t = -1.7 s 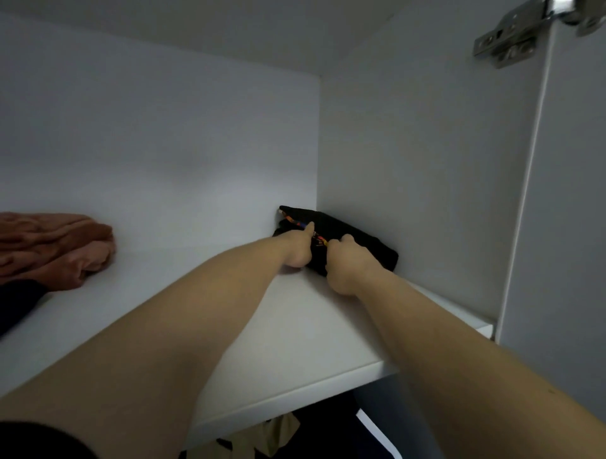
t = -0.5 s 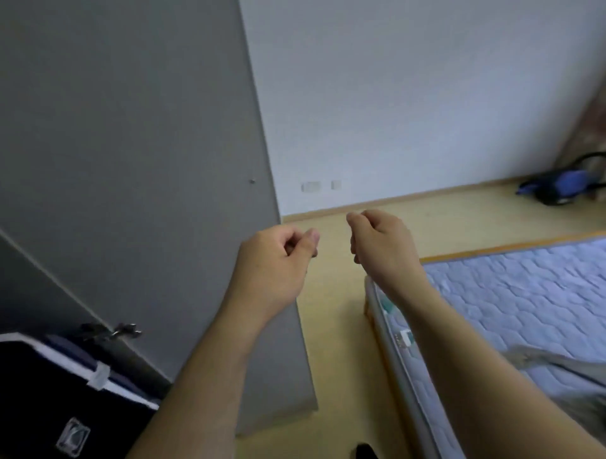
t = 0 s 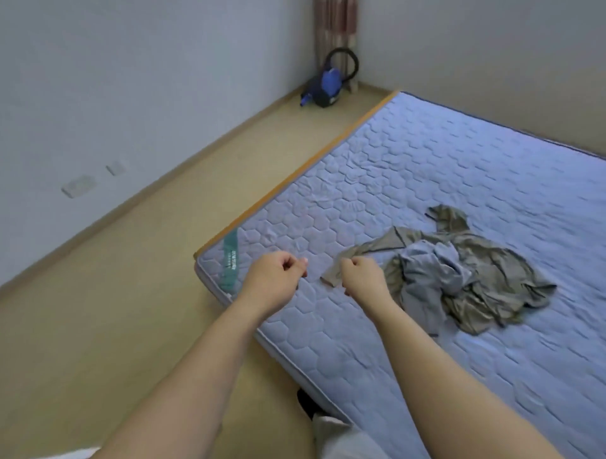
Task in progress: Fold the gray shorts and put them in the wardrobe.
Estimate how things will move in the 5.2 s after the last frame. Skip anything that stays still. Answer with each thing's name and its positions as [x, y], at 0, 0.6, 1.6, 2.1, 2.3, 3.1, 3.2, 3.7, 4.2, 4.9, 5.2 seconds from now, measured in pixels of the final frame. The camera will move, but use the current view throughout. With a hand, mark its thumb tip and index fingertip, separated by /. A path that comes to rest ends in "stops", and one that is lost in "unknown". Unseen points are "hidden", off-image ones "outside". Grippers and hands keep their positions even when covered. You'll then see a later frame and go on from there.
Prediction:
gray shorts: [428, 276] [428, 276] [325, 237] [298, 199] [293, 212] [227, 172] [228, 169] [220, 145] [231, 143] [239, 143] [243, 149]
left hand: [305, 257]/[302, 279] [344, 280]/[342, 283] [295, 185]/[295, 205] [269, 138]/[282, 154] [255, 148]/[259, 137] [199, 31]/[196, 23] [193, 25]/[190, 17] outside [107, 32]/[124, 20] [85, 59]/[106, 65] [96, 72]/[119, 75]
right hand: [346, 264]/[349, 277] [408, 281]/[407, 284] [342, 190]/[340, 186] [303, 159]/[300, 155] [293, 179]/[296, 176] [221, 122]/[240, 110] [237, 113]/[253, 102] [273, 175]/[280, 162] [324, 76]/[326, 68] [321, 32]/[311, 42] [342, 35]/[327, 45]

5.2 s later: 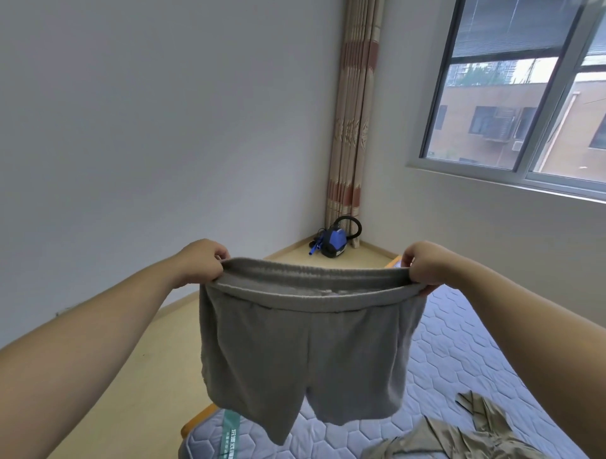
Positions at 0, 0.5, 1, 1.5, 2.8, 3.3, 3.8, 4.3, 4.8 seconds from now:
gray shorts: [308, 341] [312, 346] [304, 336] [305, 321] [323, 318] [301, 305] [328, 297] [285, 308] [321, 315]
left hand: [209, 271]/[225, 274] [199, 271]/[217, 276] [220, 274]/[231, 268] [213, 258]/[220, 249] [250, 242]/[257, 242] [278, 210]/[288, 213] [330, 220]/[341, 217] [317, 230]/[323, 229] [284, 255]/[283, 246]
right hand: [420, 273]/[403, 275] [424, 281]/[404, 282] [399, 271]/[399, 266] [415, 279]/[394, 275] [405, 258]/[399, 257] [392, 242]/[388, 233] [328, 228]/[340, 219] [327, 275]/[330, 269] [340, 276]/[352, 264]

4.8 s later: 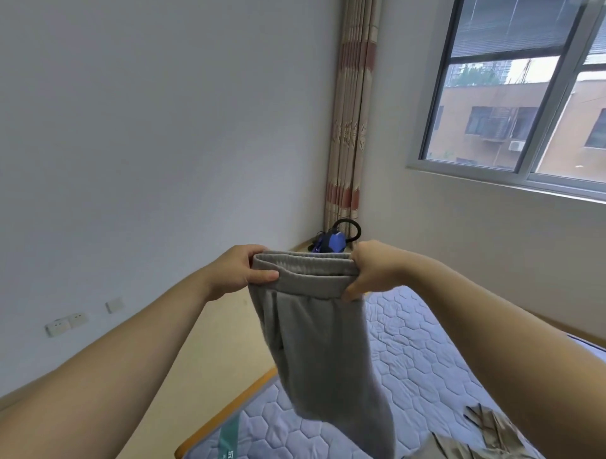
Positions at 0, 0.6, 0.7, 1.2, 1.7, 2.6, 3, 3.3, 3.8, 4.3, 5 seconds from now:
gray shorts: [324, 341] [309, 393] [303, 408] [315, 331] [304, 413] outside outside outside outside outside outside
left hand: [282, 273]/[281, 262] [279, 318]/[283, 317] [280, 327]/[283, 326] [287, 324]/[289, 319] [261, 448]/[271, 445] outside outside/[276, 456] outside/[279, 447] outside/[278, 457] outside outside
right hand: [344, 297]/[358, 282] [351, 339]/[351, 335] [344, 344]/[346, 341] [345, 333]/[349, 335] outside outside outside outside/[313, 445] outside outside outside

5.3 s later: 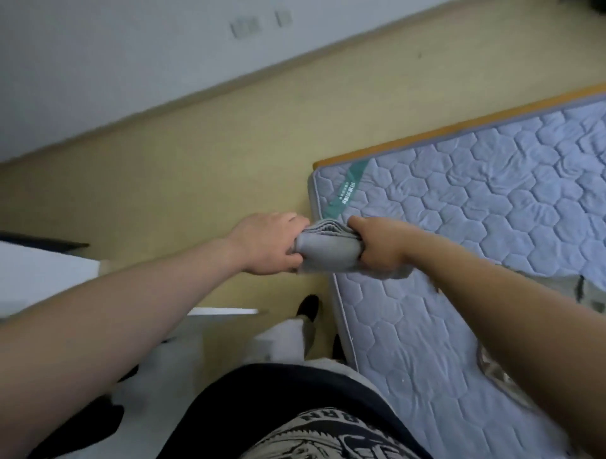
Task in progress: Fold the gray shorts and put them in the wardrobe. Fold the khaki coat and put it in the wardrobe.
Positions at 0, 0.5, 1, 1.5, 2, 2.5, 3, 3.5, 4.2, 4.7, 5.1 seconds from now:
gray shorts: [329, 248] outside hidden hidden hidden hidden hidden hidden hidden hidden hidden
khaki coat: [563, 298] [563, 298] [563, 298] [563, 298] [563, 298] [563, 298] [563, 298] [563, 298] [563, 298] [563, 298] outside
left hand: [300, 258]/[305, 232] outside unknown
right hand: [357, 256]/[354, 239] [22, 426]/[4, 405] unknown

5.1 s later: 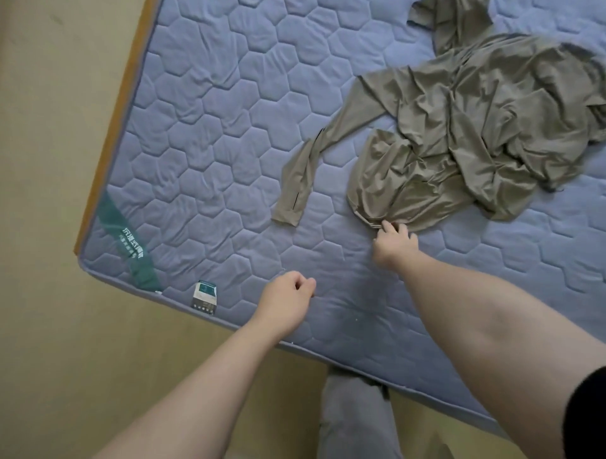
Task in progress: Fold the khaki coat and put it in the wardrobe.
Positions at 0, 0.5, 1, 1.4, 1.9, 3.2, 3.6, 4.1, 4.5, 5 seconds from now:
khaki coat: [478, 128] [495, 125] [477, 138] [498, 119] [368, 110] outside outside outside outside outside
left hand: [310, 278]/[308, 298] [279, 277]/[275, 305] [307, 286]/[305, 295] [285, 292]/[287, 304] [92, 385]/outside unknown
right hand: [383, 247]/[380, 236] [368, 232]/[366, 230] [361, 256]/[366, 247] [391, 207]/[384, 207] unknown

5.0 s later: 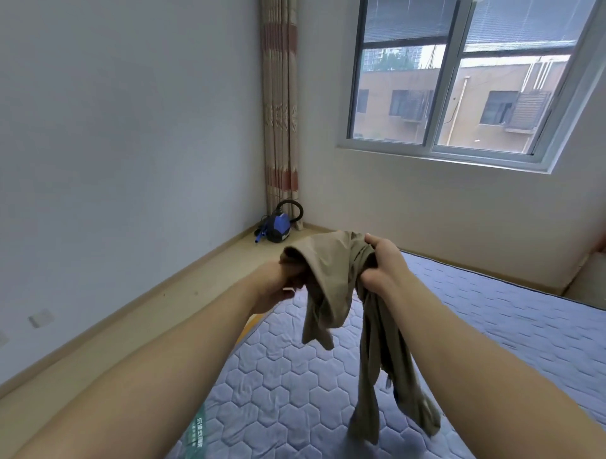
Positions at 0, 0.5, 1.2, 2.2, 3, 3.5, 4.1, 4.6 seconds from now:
khaki coat: [352, 298] [348, 335] [336, 337] [355, 317] [339, 325] [345, 332] [335, 323] [356, 332]
left hand: [307, 270]/[310, 273] [320, 218]/[333, 215] [354, 277]/[326, 273] [266, 224]/[269, 223] [258, 197]/[265, 195] [233, 220]/[237, 224] [232, 209]/[237, 210] [257, 217]/[262, 221]
right hand: [357, 240]/[341, 242] [341, 230]/[348, 226] [347, 227]/[343, 227] [480, 214]/[484, 203] [444, 270]/[450, 276] [500, 250]/[500, 241] [506, 295]/[506, 289] [512, 281]/[506, 280]

